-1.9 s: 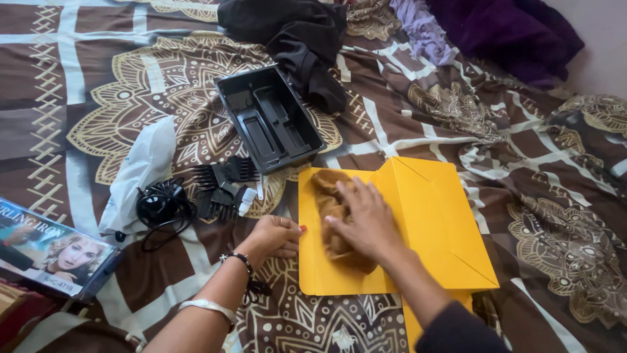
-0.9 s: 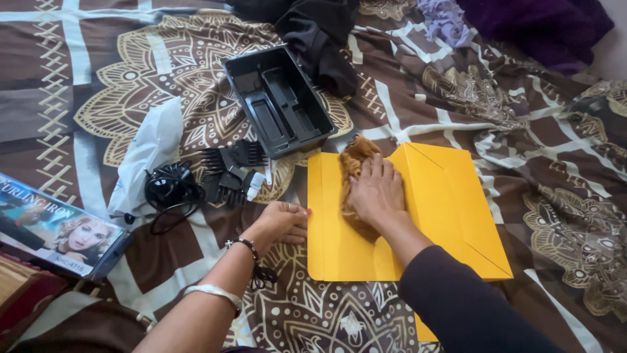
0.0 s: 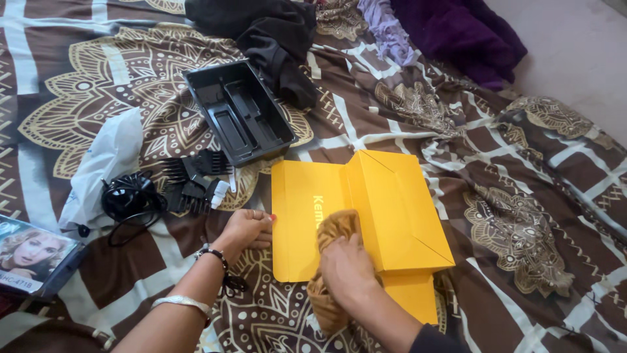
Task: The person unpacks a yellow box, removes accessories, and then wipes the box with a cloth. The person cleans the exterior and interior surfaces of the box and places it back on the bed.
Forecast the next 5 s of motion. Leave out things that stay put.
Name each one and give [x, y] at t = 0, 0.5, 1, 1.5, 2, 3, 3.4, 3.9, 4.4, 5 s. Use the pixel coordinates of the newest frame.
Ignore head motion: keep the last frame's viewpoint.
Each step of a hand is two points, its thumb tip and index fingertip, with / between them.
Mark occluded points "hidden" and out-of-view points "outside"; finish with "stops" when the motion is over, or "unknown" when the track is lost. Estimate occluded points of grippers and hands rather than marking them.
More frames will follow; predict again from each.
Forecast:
yellow cardboard box: [377, 211] [381, 228] [395, 200] [368, 200] [362, 192] [363, 193] [358, 196] [356, 211] [364, 215] [362, 207]
brown wiping cloth: [333, 257] [346, 205] [341, 222] [355, 267] [373, 237] [353, 237] [385, 226] [375, 184] [373, 169] [405, 213]
right hand: [332, 264]/[339, 252] [342, 183]/[345, 176] [328, 248]/[348, 204] [367, 284]/[362, 259] [380, 233]/[366, 220] [346, 256]/[338, 235] [396, 229]/[380, 211] [366, 180]/[373, 154] [375, 168]/[371, 145] [407, 219]/[410, 197]

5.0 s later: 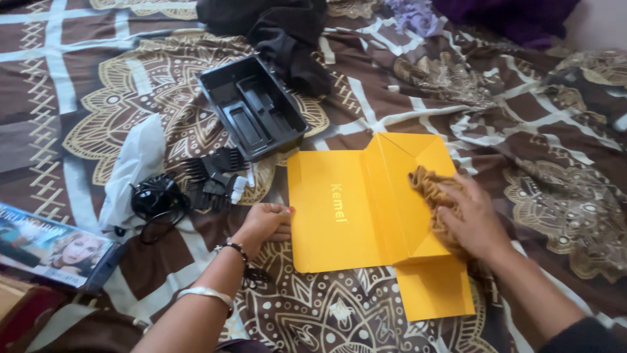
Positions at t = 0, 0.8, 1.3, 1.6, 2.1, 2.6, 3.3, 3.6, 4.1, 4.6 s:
yellow cardboard box: [390, 201] [390, 198] [410, 193] [414, 192] [409, 192] [403, 192] stops
brown wiping cloth: [438, 204] [413, 240] [457, 266] [419, 281] [473, 270] [466, 269] [485, 262] stops
left hand: [291, 210]/[293, 217] [292, 211]/[287, 218] [397, 221]/[409, 198] [421, 259]/[429, 217] [411, 258]/[426, 215] [408, 268]/[425, 218] [434, 303]/[443, 293] [441, 299]/[443, 281] [442, 297]/[444, 276] [442, 299]/[437, 288]
right hand: [440, 211]/[442, 186] [404, 274]/[398, 237] [458, 298]/[473, 268] [415, 308]/[409, 276] [469, 284]/[475, 275] [458, 294]/[459, 279] [473, 282]/[481, 274] stops

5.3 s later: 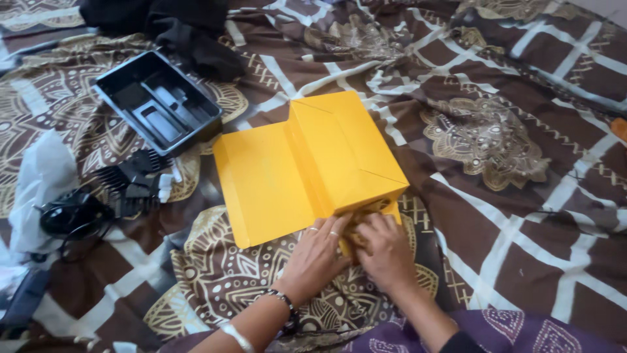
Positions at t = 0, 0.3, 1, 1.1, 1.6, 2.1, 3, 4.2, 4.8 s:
yellow cardboard box: [318, 162] [316, 165] [314, 162] [312, 162] [311, 162] [313, 163] [310, 162] [313, 165] [305, 168]
brown wiping cloth: [364, 221] [392, 211] [380, 220] [395, 216] [370, 229] [382, 223] [385, 214] [415, 215] [344, 165]
left hand: [353, 258]/[344, 211] [351, 263]/[343, 212] [351, 262]/[343, 211] [350, 261]/[341, 210] [349, 261]/[342, 211] [350, 262]/[343, 212] [351, 260]/[341, 210] [350, 265]/[342, 214] [349, 268]/[338, 222]
right hand: [359, 246]/[357, 229] [386, 227]/[392, 216] [369, 228]/[386, 206] [385, 226]/[389, 212] [362, 244]/[367, 233] [377, 234]/[385, 227] [377, 226]/[384, 211] [415, 195]/[419, 191] [318, 203]/[321, 169]

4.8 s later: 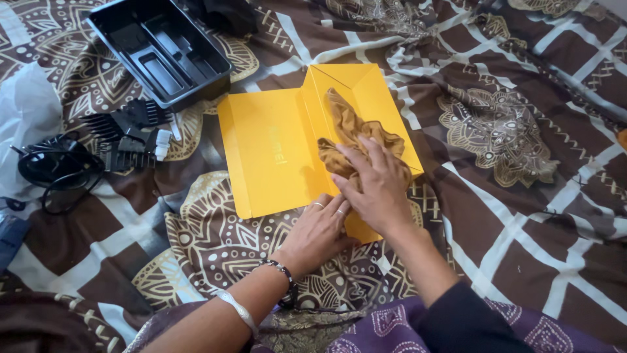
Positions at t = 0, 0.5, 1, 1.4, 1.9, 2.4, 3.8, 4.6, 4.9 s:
yellow cardboard box: [321, 142] [332, 141] [331, 142] [321, 140] [334, 140] [359, 101] hidden hidden hidden
brown wiping cloth: [364, 142] [394, 155] [444, 169] [364, 138] [395, 132] [411, 128] hidden hidden hidden
left hand: [356, 247]/[348, 201] [357, 245]/[353, 198] [354, 245]/[353, 197] [353, 248]/[348, 202] [334, 174]/[318, 149] [382, 138]/[343, 87] unknown
right hand: [334, 178]/[340, 144] [389, 190]/[391, 162] [434, 175]/[466, 153] [342, 170]/[352, 139] [391, 142]/[409, 126] [405, 127]/[413, 119] unknown

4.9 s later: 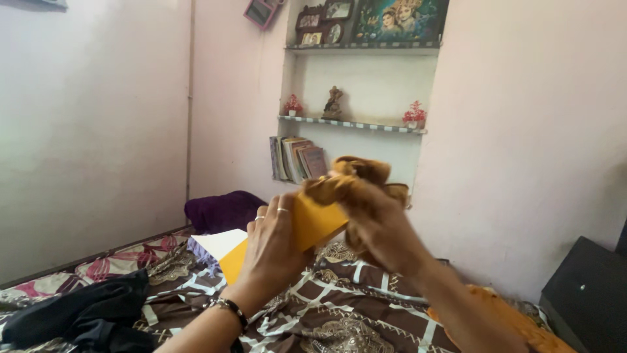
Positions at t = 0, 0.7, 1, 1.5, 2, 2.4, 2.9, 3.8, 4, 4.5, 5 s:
yellow cardboard box: [306, 224] [315, 238] [326, 235] [337, 208] [330, 186] [319, 208] [321, 225] [328, 174] [323, 168] [321, 161] [318, 145]
brown wiping cloth: [353, 191] [358, 190] [386, 198] [394, 169] [377, 283] [421, 225] [448, 250] [394, 150] [392, 154] [397, 119] [381, 177]
left hand: [310, 247]/[292, 194] [318, 252]/[294, 198] [329, 246]/[299, 189] [352, 208]/[301, 167] [336, 180]/[280, 147] [332, 203]/[274, 169] [333, 223]/[286, 183] [346, 158]/[303, 119] [339, 154]/[296, 117] [338, 149]/[284, 111] [326, 123]/[274, 103]
right hand: [339, 198]/[321, 180] [358, 177]/[348, 166] [398, 164]/[366, 167] [407, 134]/[391, 108] [375, 161]/[366, 136] [373, 178]/[369, 158] [424, 205]/[426, 195] [355, 97]/[344, 68] [378, 79]/[361, 74] [414, 65]/[380, 75] [389, 124]/[374, 132]

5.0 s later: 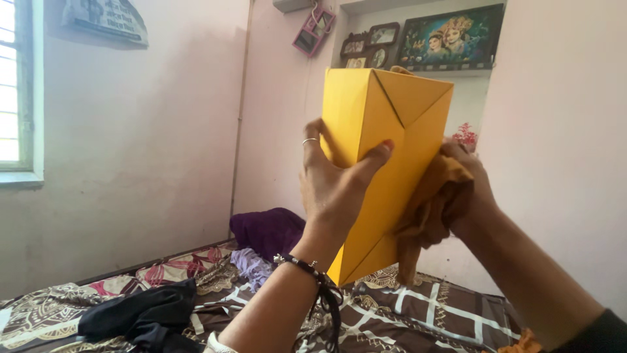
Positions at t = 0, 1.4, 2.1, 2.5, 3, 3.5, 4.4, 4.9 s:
yellow cardboard box: [384, 167] [368, 195] [388, 207] [380, 210] [359, 196] [354, 195] [345, 191] [358, 190]
brown wiping cloth: [436, 201] [426, 169] [461, 180] [444, 237] [421, 288] [428, 257] [418, 262] [446, 262]
left hand: [391, 145]/[337, 126] [392, 187]/[347, 143] [376, 169]/[344, 151] [361, 164]/[337, 156] [335, 154]/[314, 153] [340, 172]/[295, 174] [381, 178]/[289, 167] [370, 173]/[302, 169]
right hand: [446, 147]/[429, 154] [423, 99]/[423, 110] [482, 124]/[448, 137] [439, 172]/[434, 167] [417, 221]/[403, 227] [421, 209]/[417, 203] [411, 212]/[412, 206] [443, 216]/[435, 205]

